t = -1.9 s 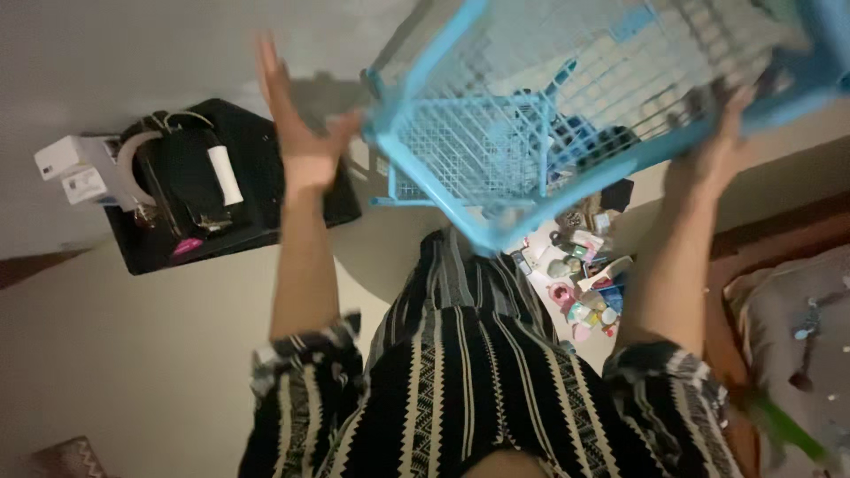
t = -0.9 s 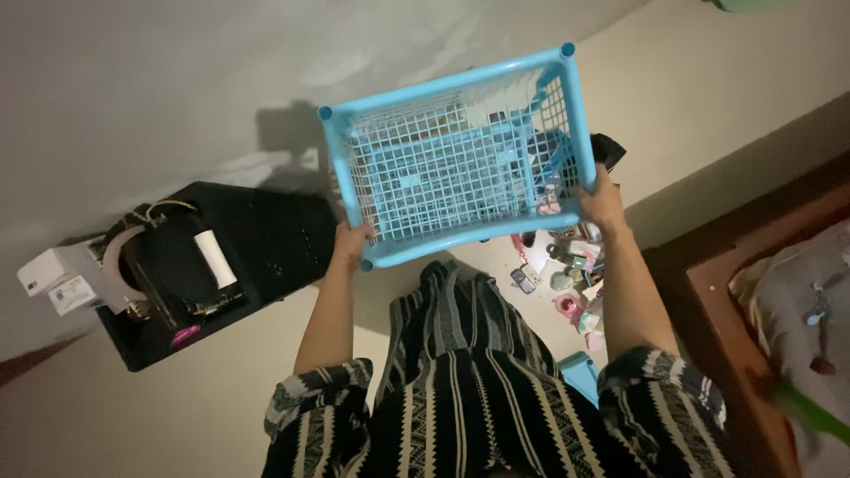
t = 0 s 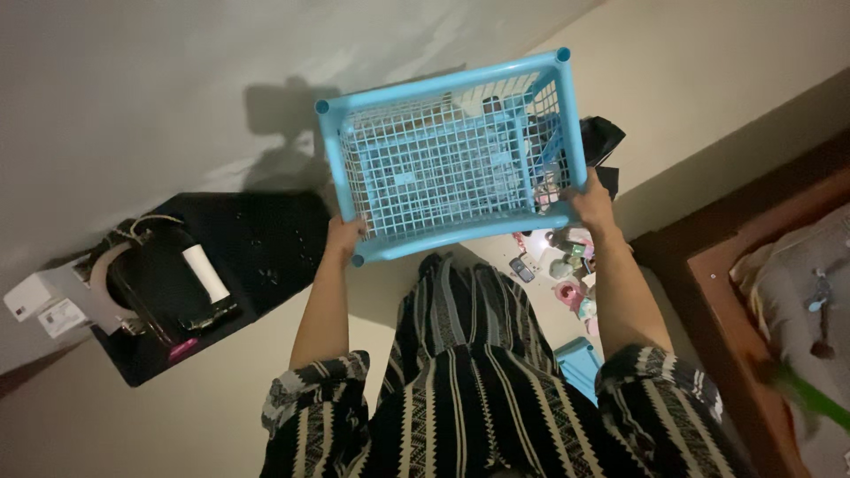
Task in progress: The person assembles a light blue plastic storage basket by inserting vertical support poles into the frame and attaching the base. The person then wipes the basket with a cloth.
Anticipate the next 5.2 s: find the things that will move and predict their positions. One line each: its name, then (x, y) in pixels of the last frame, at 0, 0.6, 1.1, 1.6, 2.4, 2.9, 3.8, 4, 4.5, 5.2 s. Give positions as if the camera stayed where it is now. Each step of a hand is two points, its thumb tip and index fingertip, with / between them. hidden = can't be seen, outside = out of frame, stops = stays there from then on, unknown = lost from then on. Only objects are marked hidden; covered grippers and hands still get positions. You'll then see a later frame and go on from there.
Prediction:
light blue plastic mesh basket: (452, 161) (473, 139) (479, 130) (478, 132) (490, 130) (469, 143) (468, 153) (476, 149) (421, 157) (417, 158)
left hand: (362, 225)/(363, 223) (341, 188)/(339, 180) (331, 187)/(323, 185) (320, 185)/(316, 181) (324, 180)/(316, 178) (320, 197)/(314, 193) (322, 208)/(314, 206) (319, 212)/(315, 215) (310, 194)/(304, 184) (383, 228)/(365, 218)
right hand: (564, 193)/(578, 175) (564, 185)/(581, 169) (539, 169)/(546, 154) (525, 185)/(531, 174) (537, 166)/(544, 158) (526, 81)/(532, 55) (531, 79)/(525, 58) (560, 101)/(563, 79) (417, 116)/(419, 86) (319, 151)/(314, 119)

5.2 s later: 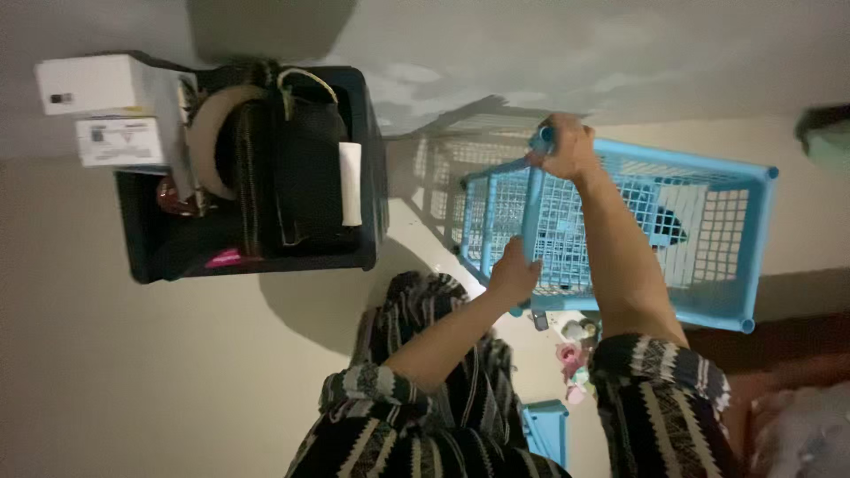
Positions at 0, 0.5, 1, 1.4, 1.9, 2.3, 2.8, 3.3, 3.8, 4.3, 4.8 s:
light blue plastic mesh basket: (640, 228) (650, 225) (652, 238) (653, 238) (670, 236) (664, 255) (621, 267) (603, 265) (604, 241) (625, 263) (628, 262)
left hand: (539, 261)/(520, 239) (539, 188)/(537, 150) (539, 162)/(544, 156) (537, 165)/(540, 150) (505, 280)/(509, 241) (522, 308)/(516, 274) (516, 300)/(511, 287) (506, 300)/(504, 284) (463, 264)/(449, 235) (672, 350)/(730, 347) (663, 333)/(710, 336)
right hand: (531, 159)/(543, 126) (553, 136)/(560, 126) (568, 149)/(566, 141) (557, 155)/(556, 141) (636, 276)/(632, 279) (545, 329)/(554, 303) (543, 315)/(542, 296) (529, 314)/(528, 293) (634, 340)/(661, 339) (641, 325)/(659, 320) (642, 320)/(666, 317)

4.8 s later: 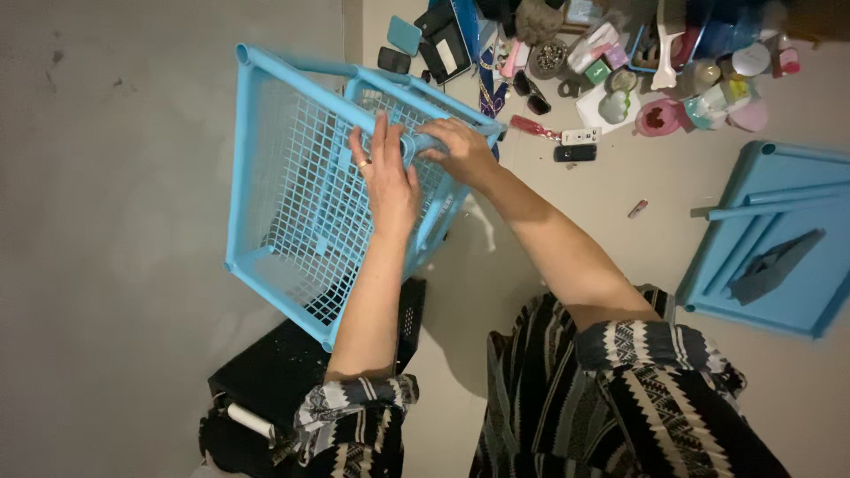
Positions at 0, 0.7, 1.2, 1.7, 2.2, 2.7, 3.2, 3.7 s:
light blue plastic mesh basket: (323, 197) (300, 195) (313, 180) (332, 210) (346, 215) (347, 212) (348, 205) (366, 170)
left hand: (408, 169)/(400, 127) (410, 173)/(370, 133) (291, 278)/(249, 277) (399, 246)/(376, 220) (447, 209)/(440, 198) (449, 216)/(439, 199) (448, 213)/(438, 193) (294, 232)/(260, 243)
right hand: (424, 157)/(421, 128) (432, 146)/(431, 141) (423, 45)/(419, 44) (490, 177)/(482, 169) (475, 175)/(474, 167) (558, 196)/(533, 178) (468, 166)/(471, 157) outside

